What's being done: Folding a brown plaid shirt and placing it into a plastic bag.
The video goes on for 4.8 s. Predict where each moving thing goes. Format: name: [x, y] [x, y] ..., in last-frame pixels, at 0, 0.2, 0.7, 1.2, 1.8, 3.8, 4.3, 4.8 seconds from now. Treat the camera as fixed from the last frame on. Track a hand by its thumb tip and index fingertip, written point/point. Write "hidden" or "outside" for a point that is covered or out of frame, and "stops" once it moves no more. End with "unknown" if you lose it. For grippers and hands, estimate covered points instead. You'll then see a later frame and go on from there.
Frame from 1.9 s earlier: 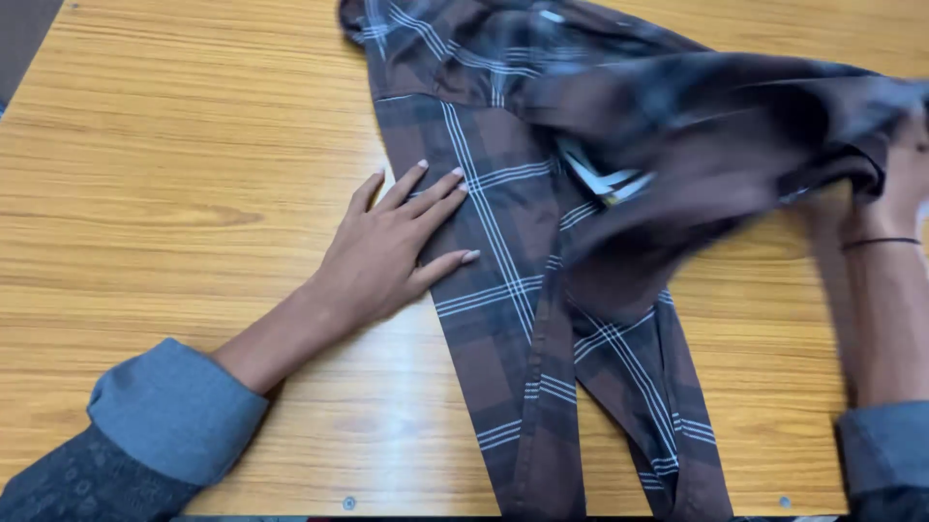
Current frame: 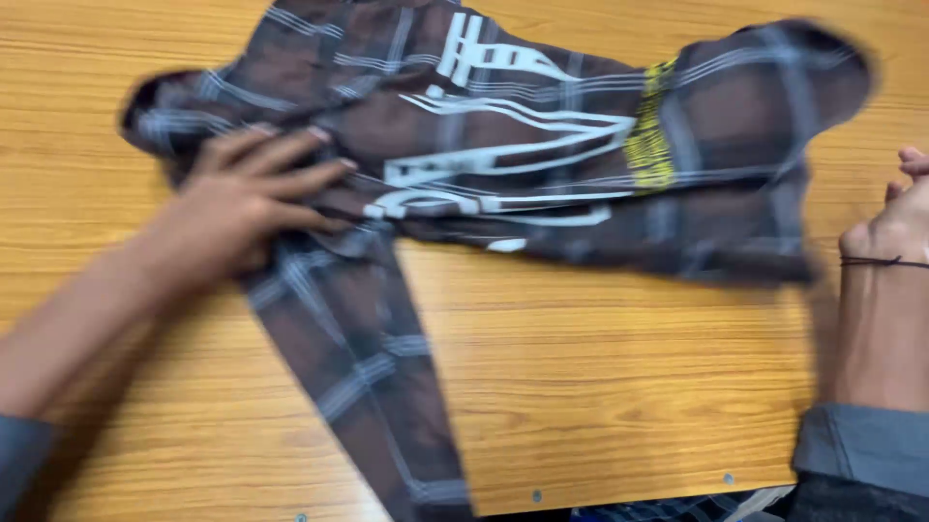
brown plaid shirt: [486, 167] [418, 177] [473, 134] [676, 144] [293, 88] [429, 284] [430, 298] [398, 318]
left hand: [266, 229]/[337, 226] [248, 230]/[255, 208] [389, 146]/[380, 92] [572, 224]/[602, 179] [478, 157]/[462, 103] [169, 402]/[165, 358] [28, 504]/[55, 437] [8, 284]/outside
right hand: [921, 157]/[918, 138] [821, 135]/[839, 96] [674, 177]/[684, 131] [816, 196]/[847, 189] [656, 178]/[650, 155] unknown

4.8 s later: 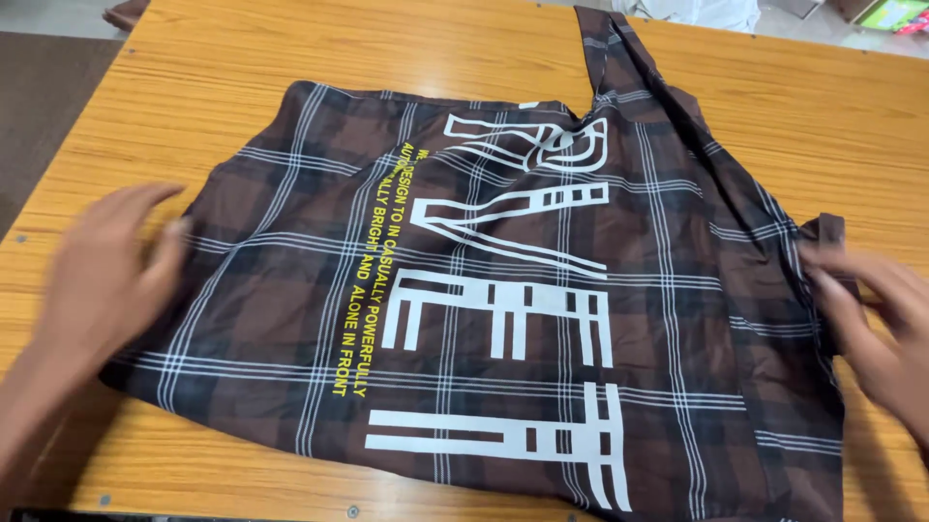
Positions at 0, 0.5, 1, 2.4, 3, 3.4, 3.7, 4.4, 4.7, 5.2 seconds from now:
brown plaid shirt: [501, 297] [515, 287] [514, 282] [511, 277] [510, 273] [497, 276] [503, 279] [617, 283] [585, 283] [468, 265]
left hand: [179, 235]/[172, 201] [363, 142]/[366, 102] [370, 108]/[341, 88] [212, 326]/[194, 337] [245, 381]/[219, 300] [192, 365]/[171, 325] [194, 429]/[174, 390] [338, 461]/[355, 395] [293, 438]/[294, 363] [128, 398]/[137, 350]
right hand: [832, 280]/[819, 247] [736, 170]/[755, 139] [738, 161]/[744, 133] [739, 157]/[744, 130] [734, 155]/[739, 129] [740, 153]/[745, 126] [742, 150]/[748, 123] [895, 243]/[913, 226] [870, 232]/[886, 213] [716, 262]/[726, 218]

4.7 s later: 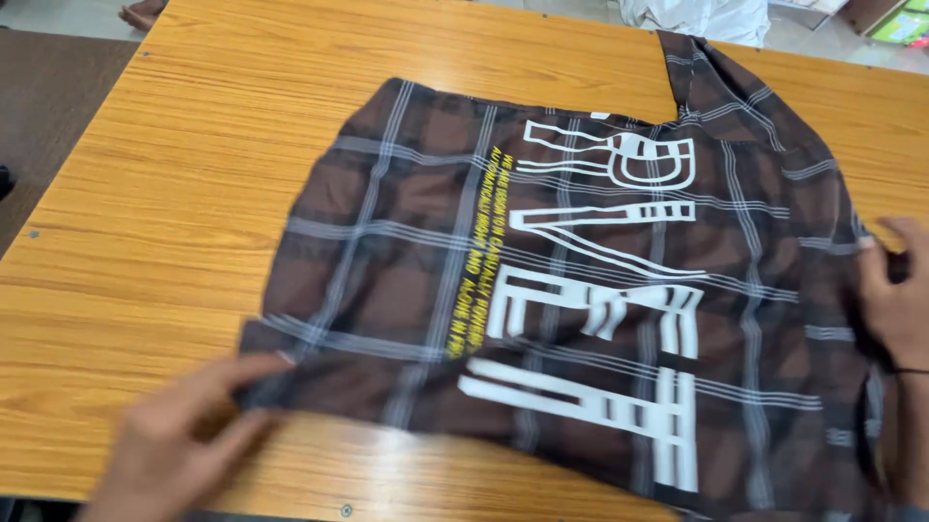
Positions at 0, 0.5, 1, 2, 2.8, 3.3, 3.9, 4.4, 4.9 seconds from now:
brown plaid shirt: [581, 290] [466, 268] [480, 270] [488, 255] [530, 272] [522, 259] [512, 245] [461, 227] [547, 242]
left hand: [286, 433]/[290, 359] [124, 388]/[135, 341] [110, 375]/[103, 333] outside [328, 207]/[308, 135] [384, 225]/[387, 164] [358, 214]/[352, 150] [303, 186]/[281, 118] [386, 264]/[405, 195]
right hand: [862, 250]/[879, 232] [710, 274]/[721, 231] [711, 276]/[719, 232] [705, 269]/[713, 227] [772, 257]/[772, 229] [723, 273]/[727, 224] [743, 253]/[757, 211] [704, 273]/[710, 219] [790, 261]/[813, 223]

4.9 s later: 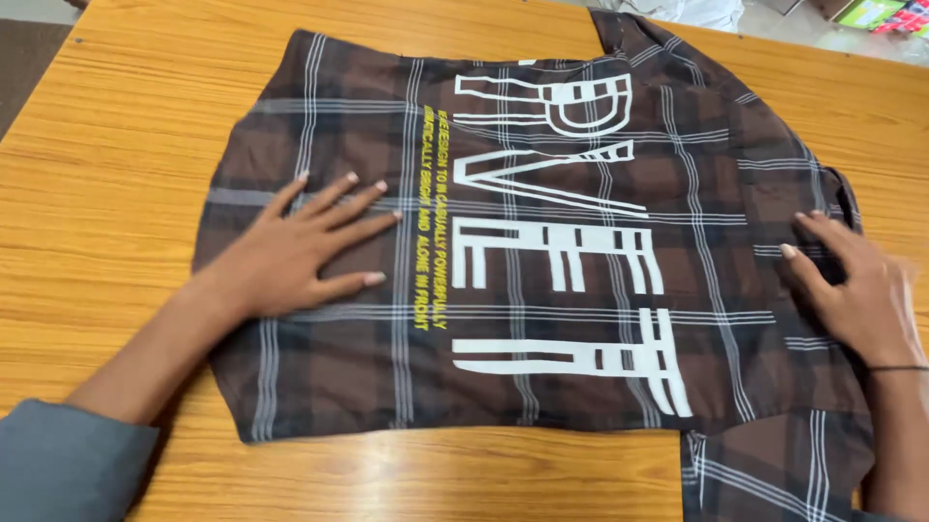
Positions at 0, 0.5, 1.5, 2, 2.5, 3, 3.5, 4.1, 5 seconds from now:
brown plaid shirt: [537, 246] [487, 230] [488, 220] [484, 244] [494, 202] [477, 205] [480, 191] [504, 207] [488, 211]
left hand: [371, 277]/[388, 203] [373, 339]/[394, 254] [187, 391]/[184, 363] [214, 410]/[203, 380] [196, 139]/[195, 133] [346, 198]/[343, 179] [577, 376]/[599, 365] [136, 143]/[175, 151] [193, 207]/[214, 182]
right hand: [781, 258]/[802, 218] [697, 322]/[705, 264] unknown

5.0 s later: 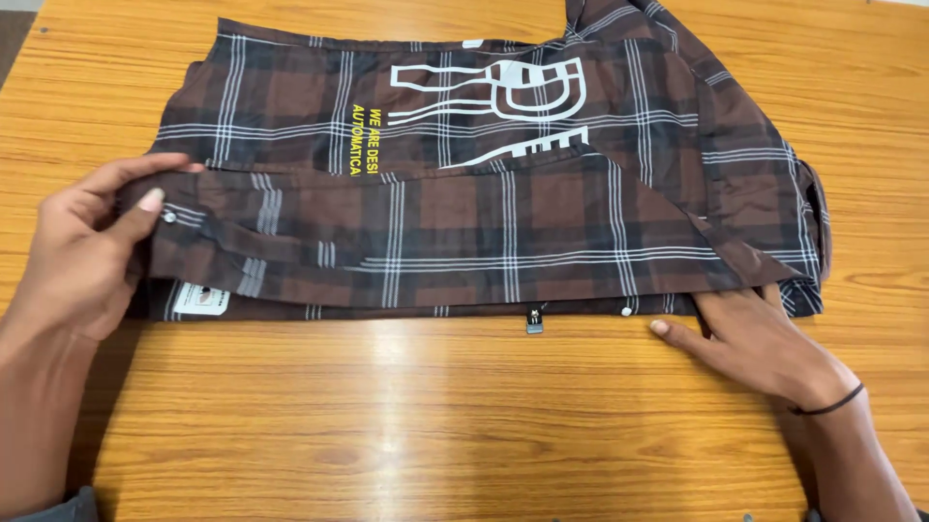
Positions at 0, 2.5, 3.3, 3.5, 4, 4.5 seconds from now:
brown plaid shirt: [486, 188] [489, 202] [520, 182] [516, 178] [531, 188] [542, 186]
left hand: [169, 201]/[189, 173] [163, 173]/[155, 157] [173, 181]/[160, 165] [153, 186]/[136, 186] [189, 180]/[178, 178] [207, 191]/[213, 178]
right hand: [659, 320]/[672, 266] [700, 301]/[690, 252] [732, 313]/[730, 286] [707, 262]/[708, 232] [724, 267]/[731, 245] [614, 237]/[612, 157]

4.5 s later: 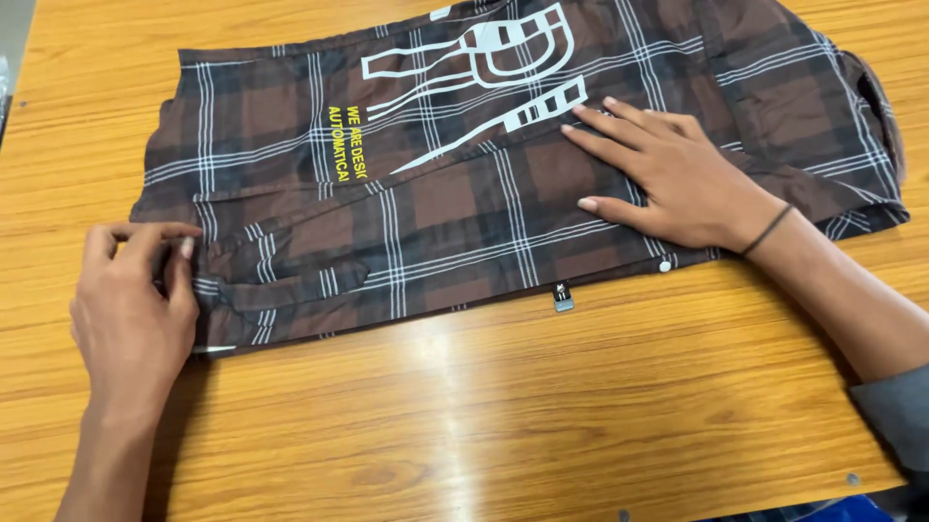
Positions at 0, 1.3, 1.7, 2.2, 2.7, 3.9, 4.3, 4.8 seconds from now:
brown plaid shirt: [508, 174] [494, 274] [503, 257] [497, 248] [499, 246] [520, 307] [507, 311] [509, 304]
left hand: [181, 245]/[184, 231] [286, 364]/[260, 283] [277, 138]/[277, 92] [261, 117]/[268, 85] [251, 102]/[247, 92] [196, 367]/[194, 351] [291, 266]/[277, 212] [208, 261]/[188, 250]
right hand: [592, 211]/[576, 129] [717, 330]/[707, 231] [658, 80]/[644, 40] [681, 34]/[685, 9] [701, 32]/[697, 24] [873, 305]/[869, 297] [615, 211]/[631, 143] [640, 181]/[672, 111]

